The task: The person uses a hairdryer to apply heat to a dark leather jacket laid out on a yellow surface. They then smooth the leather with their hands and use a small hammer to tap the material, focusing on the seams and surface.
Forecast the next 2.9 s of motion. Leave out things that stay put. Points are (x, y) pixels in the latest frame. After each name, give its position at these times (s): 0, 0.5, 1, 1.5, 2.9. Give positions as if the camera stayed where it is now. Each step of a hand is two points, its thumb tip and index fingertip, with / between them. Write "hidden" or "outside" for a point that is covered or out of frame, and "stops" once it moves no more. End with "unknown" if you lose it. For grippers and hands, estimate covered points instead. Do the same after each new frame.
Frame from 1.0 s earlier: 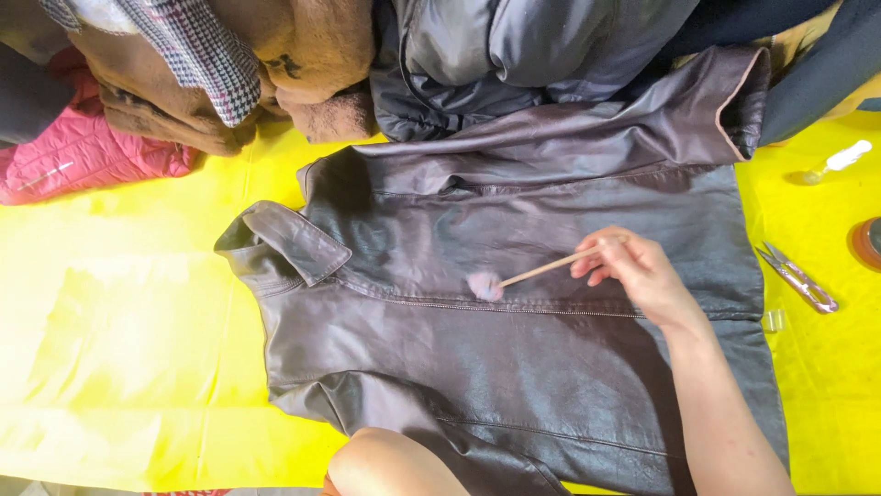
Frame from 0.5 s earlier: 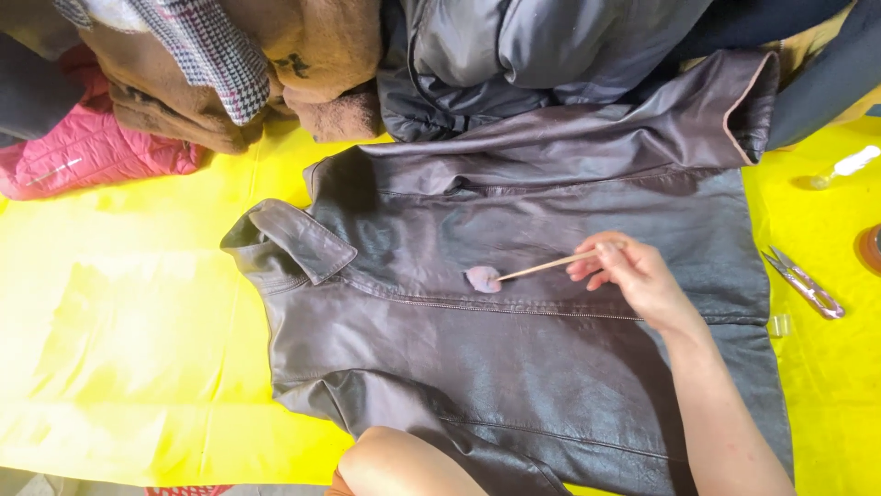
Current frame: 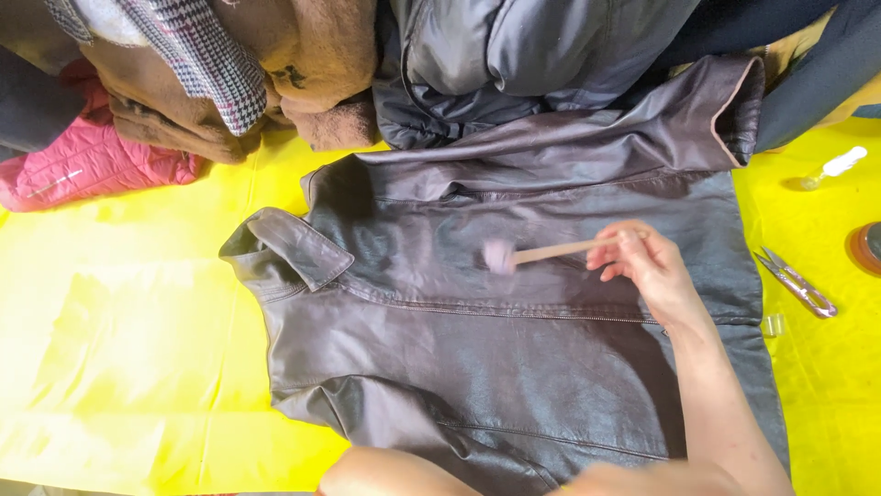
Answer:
wooden stick mallet with fluffy pink head: (553, 251) (539, 255) (569, 228) (530, 272) (549, 271)
left hand: (874, 483)/(874, 483) (394, 224)/(408, 220) (401, 213)/(423, 227) (403, 212)/(418, 229) (410, 218)/(412, 229)
right hand: (607, 240)/(587, 244) (601, 240)/(582, 245) (621, 231)/(602, 231) (588, 244)/(566, 248) (609, 244)/(592, 248)

